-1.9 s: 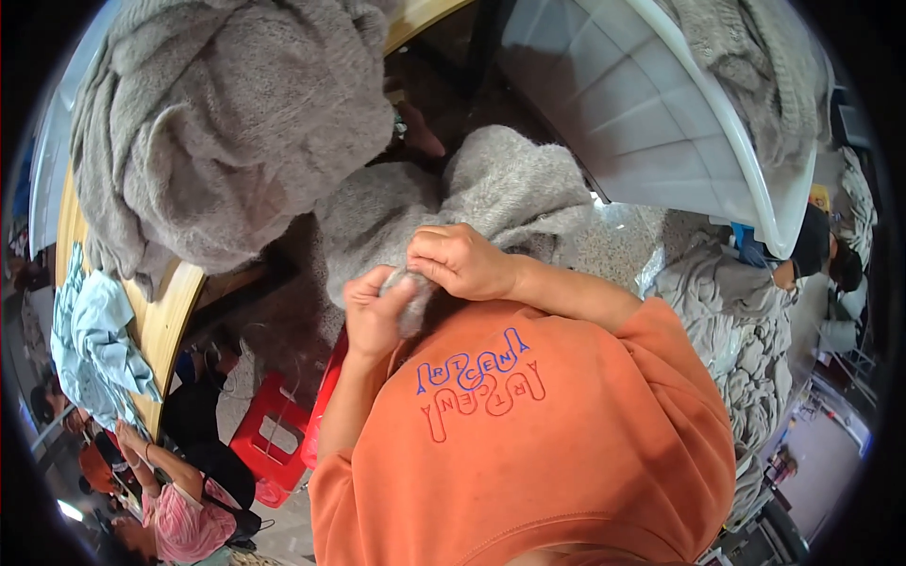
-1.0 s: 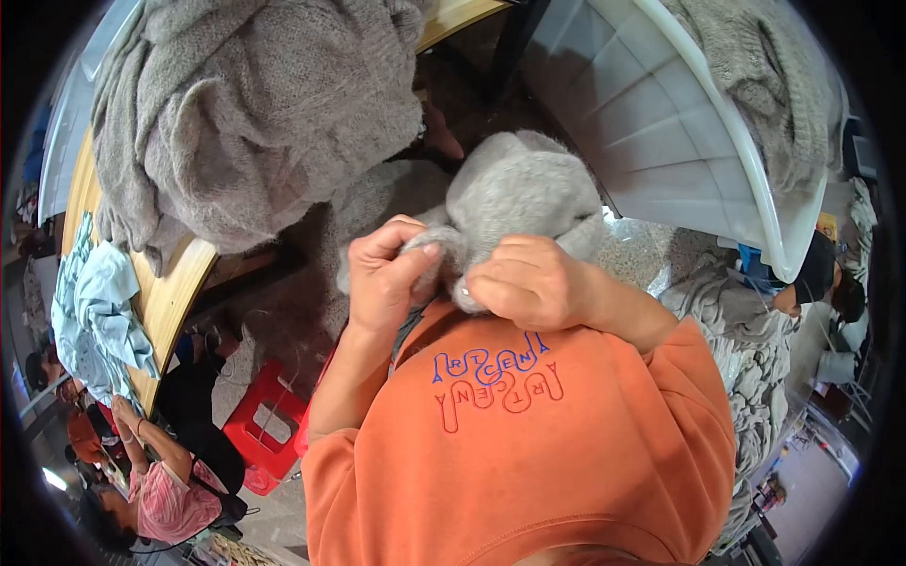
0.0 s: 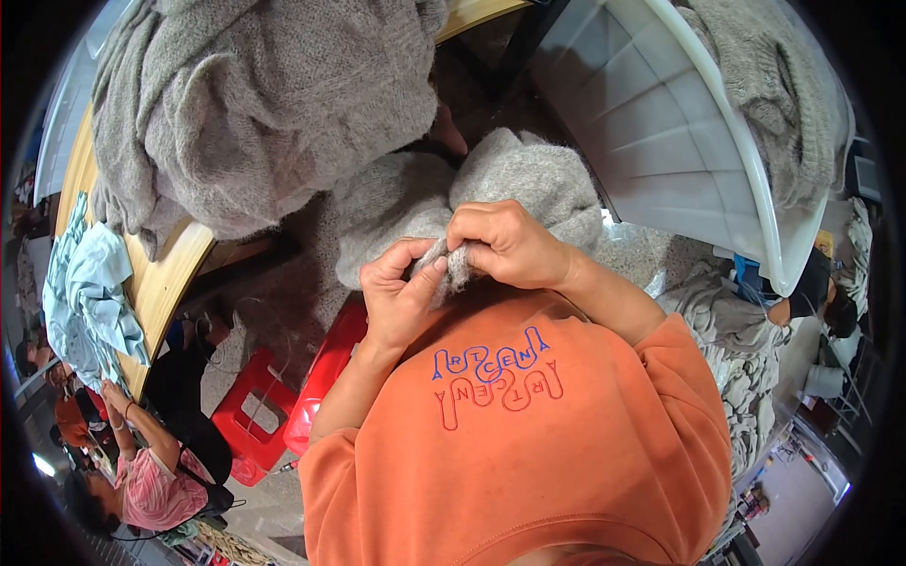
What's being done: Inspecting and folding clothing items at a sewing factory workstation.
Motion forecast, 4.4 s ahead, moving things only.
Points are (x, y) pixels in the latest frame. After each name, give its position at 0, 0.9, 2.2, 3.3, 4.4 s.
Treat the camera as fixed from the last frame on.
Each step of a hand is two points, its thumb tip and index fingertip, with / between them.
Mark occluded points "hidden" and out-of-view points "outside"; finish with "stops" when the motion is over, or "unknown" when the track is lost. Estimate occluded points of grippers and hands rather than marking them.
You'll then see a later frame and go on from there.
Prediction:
gray knit sweater: (474, 198) (470, 200) (457, 203) (495, 200) (474, 207)
left hand: (444, 264)/(440, 249) (419, 250)/(423, 243) (423, 224)/(414, 217) (422, 271)/(424, 273) (444, 256)/(446, 249)
right hand: (468, 248)/(460, 244) (467, 243)/(470, 240) (447, 255)/(440, 249) (480, 259)/(476, 243) (471, 266)/(465, 262)

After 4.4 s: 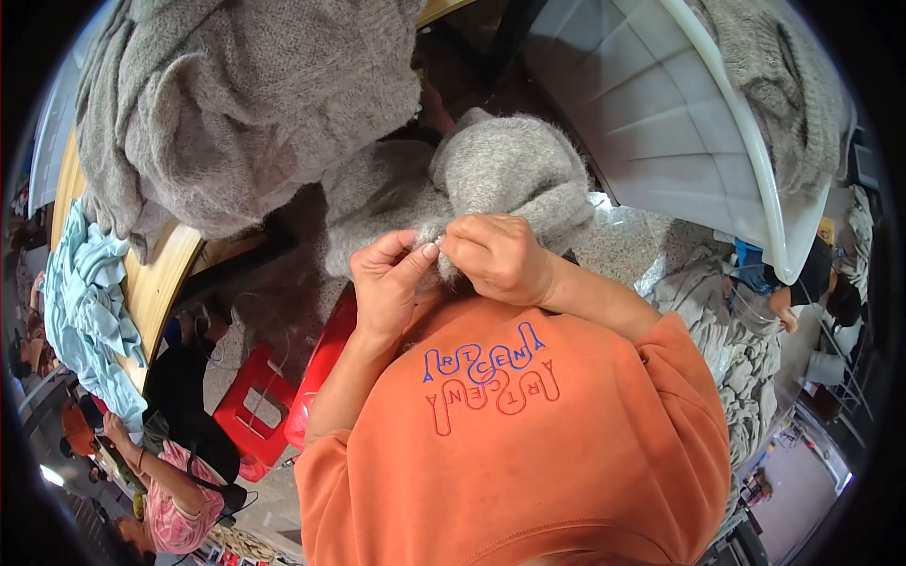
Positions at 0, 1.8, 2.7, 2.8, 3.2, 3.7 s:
gray knit sweater: (460, 191) (454, 192) hidden hidden outside outside
large white plastic bin: (687, 120) (687, 120) (687, 120) (687, 120) (687, 98) (701, 96)
left hand: (432, 243)/(434, 236) (408, 241)/(411, 220) unknown
right hand: (460, 253)/(453, 249) (442, 259)/(440, 246) (688, 234)/(717, 221) (735, 231)/(769, 227) (746, 220)/(775, 213) (719, 190)/(747, 181)

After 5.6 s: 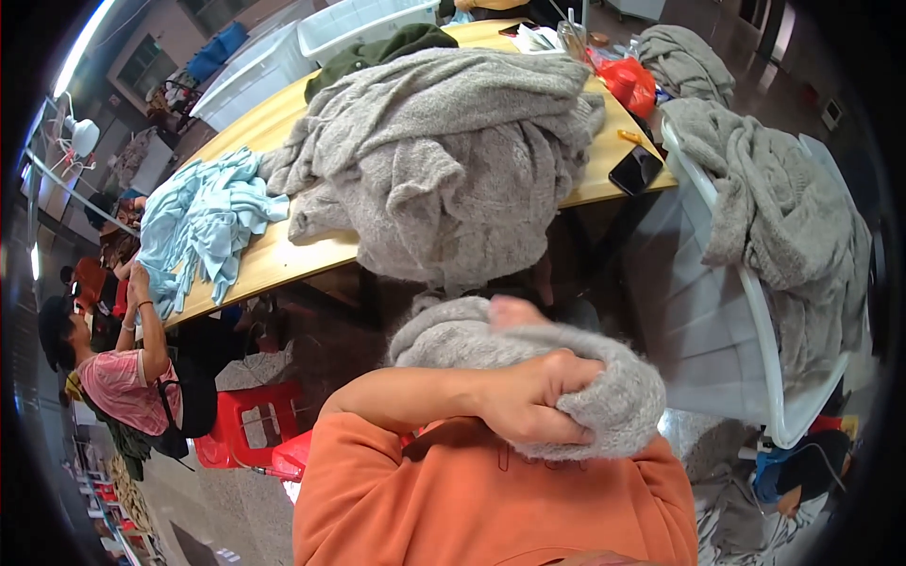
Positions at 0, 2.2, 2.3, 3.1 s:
gray knit sweater: (531, 368) (560, 338) (564, 337) (550, 345)
left hand: (583, 432)/(606, 416) (494, 340)/(498, 322) (493, 338)/(498, 318) (511, 330)/(515, 326)
right hand: (520, 308)/(508, 293) (499, 342)/(490, 322) (498, 340)/(491, 324) (532, 375)/(527, 368)

